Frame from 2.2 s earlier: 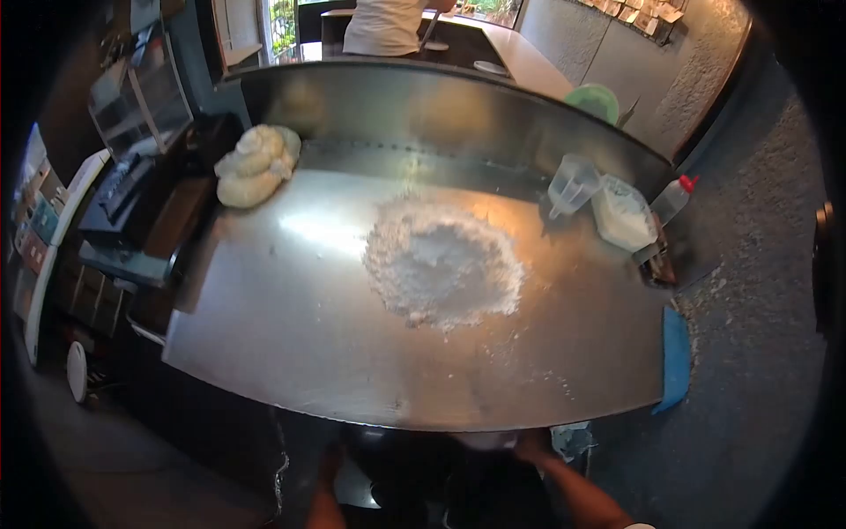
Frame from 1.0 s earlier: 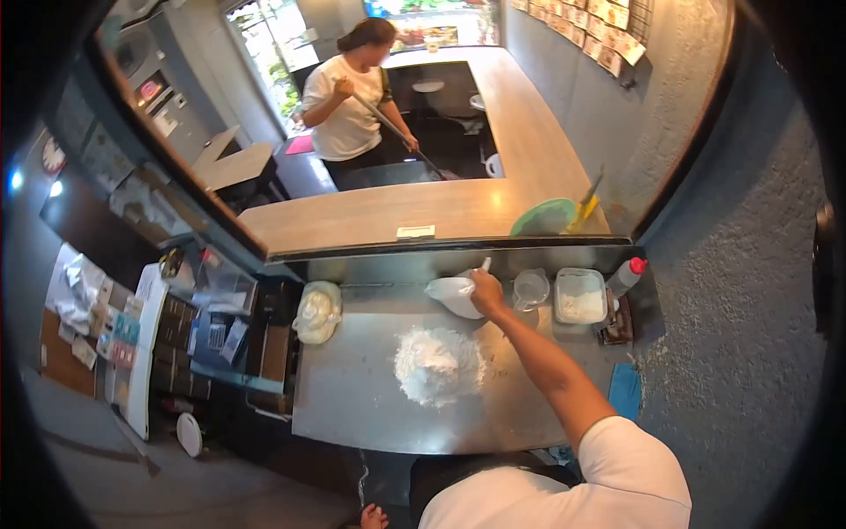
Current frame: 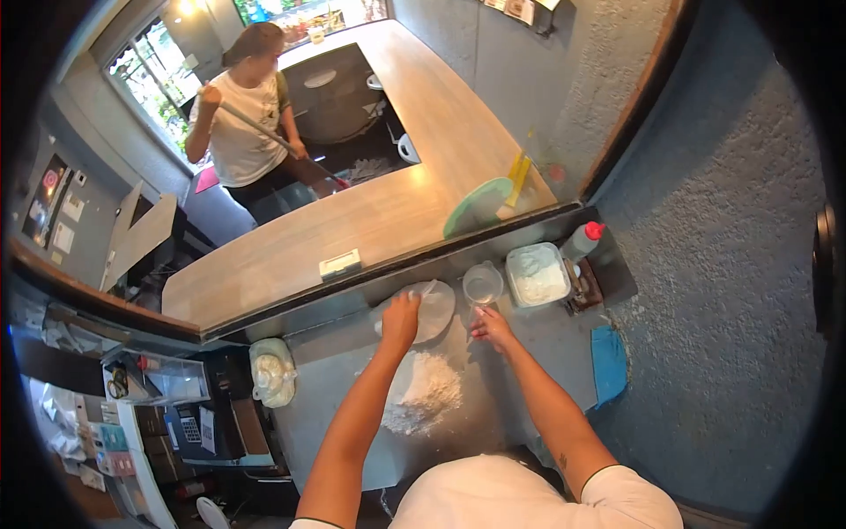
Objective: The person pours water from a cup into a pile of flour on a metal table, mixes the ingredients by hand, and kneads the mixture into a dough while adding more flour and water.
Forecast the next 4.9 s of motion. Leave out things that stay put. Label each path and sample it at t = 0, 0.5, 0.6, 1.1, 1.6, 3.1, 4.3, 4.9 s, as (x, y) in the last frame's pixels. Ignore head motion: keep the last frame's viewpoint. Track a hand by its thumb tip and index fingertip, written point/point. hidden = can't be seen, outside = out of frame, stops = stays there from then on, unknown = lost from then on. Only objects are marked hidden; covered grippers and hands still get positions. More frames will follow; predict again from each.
white plastic bag of flour: (427, 311) (459, 294) (477, 288) (487, 293) (461, 298) (461, 303) (454, 298) (465, 288)
clear plastic measuring cup: (481, 287) (505, 324) (517, 333) (533, 341) stops
left hand: (412, 307)/(413, 300) (447, 281)/(451, 272) (460, 280)/(465, 270) (469, 293)/(473, 272) (442, 286)/(444, 280) (428, 285)/(411, 285) (403, 297)/(408, 289) (420, 277)/(425, 271)
right hand: (478, 306)/(474, 305) (525, 333)/(518, 335) (536, 343)/(529, 345) (543, 328)/(547, 320) (474, 280)/(473, 279) (478, 323)/(484, 318) (495, 280)/(494, 271) (502, 258)/(493, 252)

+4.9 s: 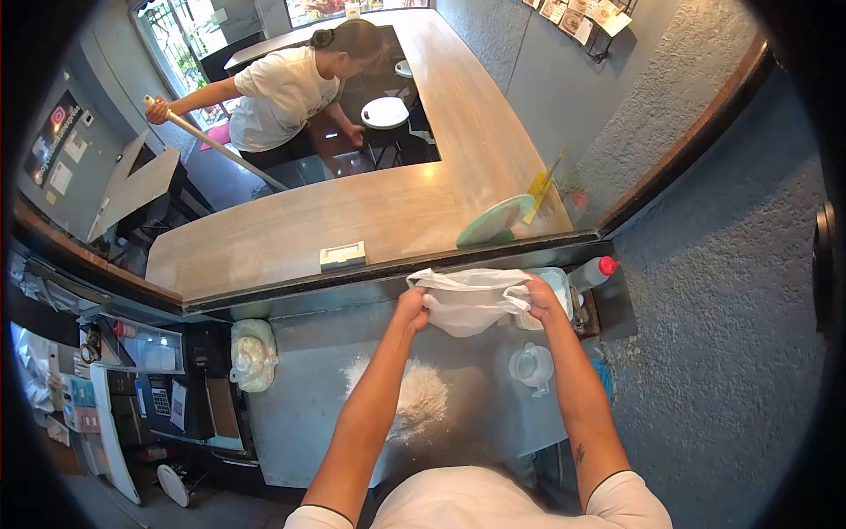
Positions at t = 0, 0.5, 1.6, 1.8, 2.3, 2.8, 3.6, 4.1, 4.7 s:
white plastic bag of flour: (469, 302) (468, 306) (475, 304) (474, 304) (473, 307) (474, 318) (474, 318) (487, 304) (475, 305)
pile of white flour: (411, 397) (411, 397) (411, 397) (411, 397) (411, 397) (411, 397) (391, 414) (400, 401) (400, 401)
left hand: (426, 283)/(433, 278) (436, 293)/(441, 296) (444, 277)/(445, 275) (438, 278)/(439, 276) (419, 301)/(412, 292) (301, 465)/(303, 459) (355, 448)/(342, 430) (494, 309)/(490, 282) (369, 365)/(368, 352)
right hand: (516, 279)/(507, 271) (487, 309)/(486, 300) (481, 286)/(478, 280) (488, 285)/(484, 282) (483, 314)/(475, 310) (385, 416)/(392, 390) (392, 414)/(384, 398) (477, 336)/(503, 320) (464, 366)/(469, 348)

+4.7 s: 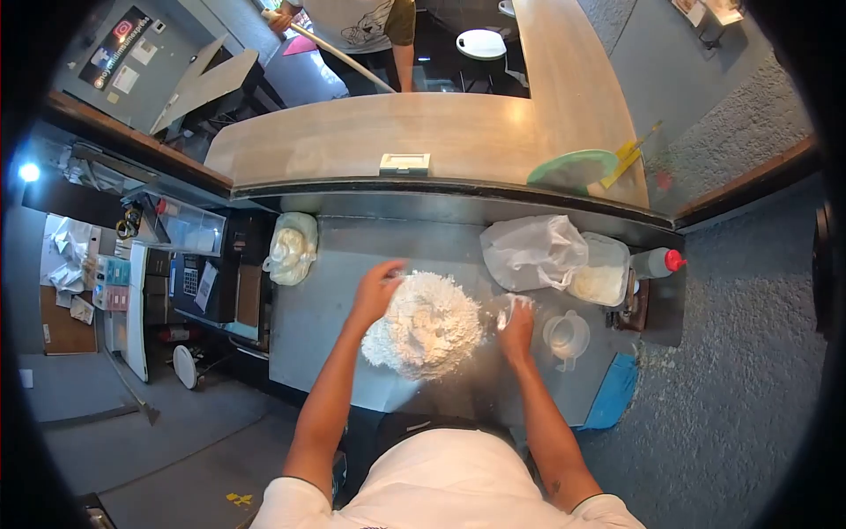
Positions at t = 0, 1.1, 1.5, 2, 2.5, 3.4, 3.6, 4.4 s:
white plastic bag of flour: (531, 253) (531, 253) (531, 253) (531, 253) (531, 253) (541, 248) (556, 256) (535, 254)
pile of white flour: (423, 325) (402, 330) (400, 330) (403, 328) (413, 325) stops
left hand: (401, 279)/(405, 265) (299, 389)/(298, 375) (309, 396)/(309, 379) (311, 396)/(310, 380) (347, 388)/(350, 373) (568, 226)/(574, 220) (583, 227)/(591, 223) (529, 344)/(530, 330)
right hand: (500, 311)/(510, 293) (402, 325)/(402, 305) (420, 329)/(417, 313) (420, 313)/(431, 302) (408, 345)/(408, 324) (479, 362)/(474, 349) (463, 351)/(457, 337) (508, 380)/(507, 372)

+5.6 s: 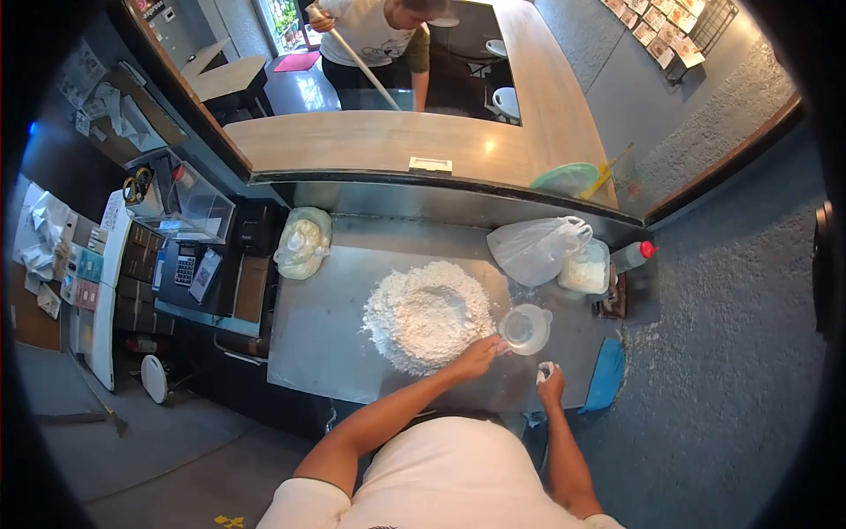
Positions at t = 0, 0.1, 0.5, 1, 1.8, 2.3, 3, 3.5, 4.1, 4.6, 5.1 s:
white plastic bag of flour: (535, 250) (535, 250) (535, 250) (535, 250) (535, 250) (526, 246) (574, 325) (604, 342) stops
clear plastic measuring cup: (524, 329) (502, 326) (378, 333) (343, 352) (365, 345) (371, 341) (376, 339) (388, 339) (373, 340) (374, 343) (374, 347)
left hand: (504, 341)/(507, 349) (480, 341)/(488, 349) (362, 354)/(375, 357) (330, 372)/(342, 373) (352, 364)/(364, 364) (361, 362)/(372, 360) (362, 358)/(372, 360) (371, 354)/(381, 360) (358, 359)/(371, 363) stops
right hand: (542, 369)/(543, 364) (530, 362)/(531, 357) (449, 325)/(453, 310) (424, 331)/(419, 315) (460, 309)/(464, 294) (549, 230)/(555, 233) (613, 307)/(613, 301) (602, 343)/(617, 346) (413, 315)/(421, 298) (413, 320)/(412, 303) (442, 312)/(438, 302)

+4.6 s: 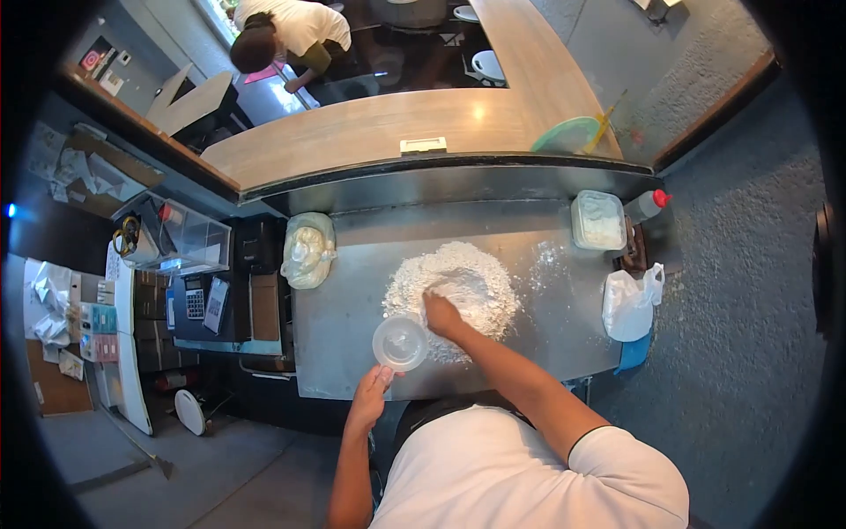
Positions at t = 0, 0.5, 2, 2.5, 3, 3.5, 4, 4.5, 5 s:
clear plastic measuring cup: (399, 344) (399, 348) (410, 348) (409, 349) (420, 343) (423, 335) (419, 326) (417, 320) (419, 329)
left hand: (388, 366)/(402, 368) (387, 372)/(401, 372) (396, 372)/(409, 376) (397, 371)/(409, 374) (405, 360)/(412, 369) (416, 345)/(413, 355) (422, 335)/(417, 342) (429, 331)/(423, 336) (399, 345)/(399, 345)
right hand: (434, 309)/(430, 291) (463, 295)/(457, 285) (463, 281)/(464, 282) (446, 282)/(445, 272) (451, 294)/(446, 294) (446, 292)/(444, 295) (438, 296)/(441, 301) (440, 295)/(440, 297) (462, 295)/(459, 284)

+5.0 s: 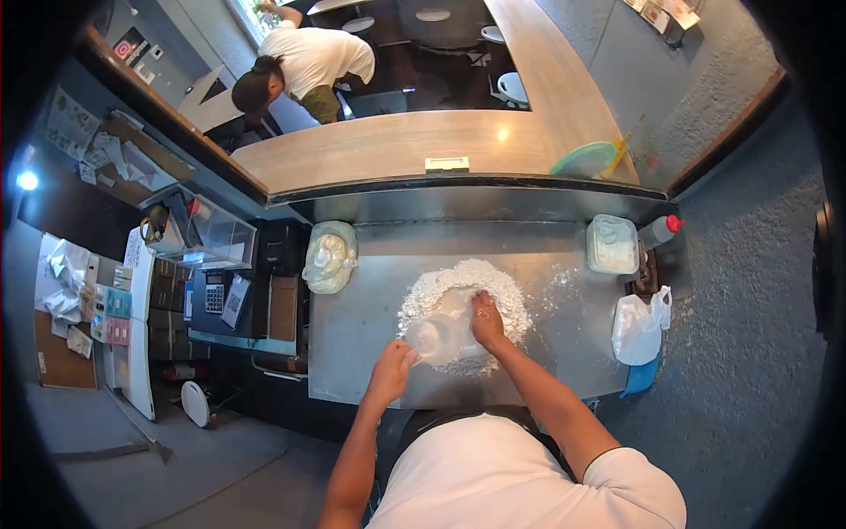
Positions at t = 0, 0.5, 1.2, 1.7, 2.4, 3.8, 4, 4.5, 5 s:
clear plastic measuring cup: (432, 339) (340, 337) (328, 323) stops
left hand: (411, 352)/(411, 352) (334, 359)/(339, 357) (331, 374)/(327, 373) (382, 379)/(380, 375) (408, 379)/(404, 371) (419, 374)/(407, 341) (420, 375)/(408, 341) unknown
right hand: (476, 311)/(473, 300) (469, 310)/(463, 302) (450, 336)/(449, 333) (480, 315)/(479, 300) (445, 323)/(444, 314) (440, 327)/(435, 316) (448, 337)/(443, 330) (489, 322)/(485, 311) (465, 309)/(467, 287)

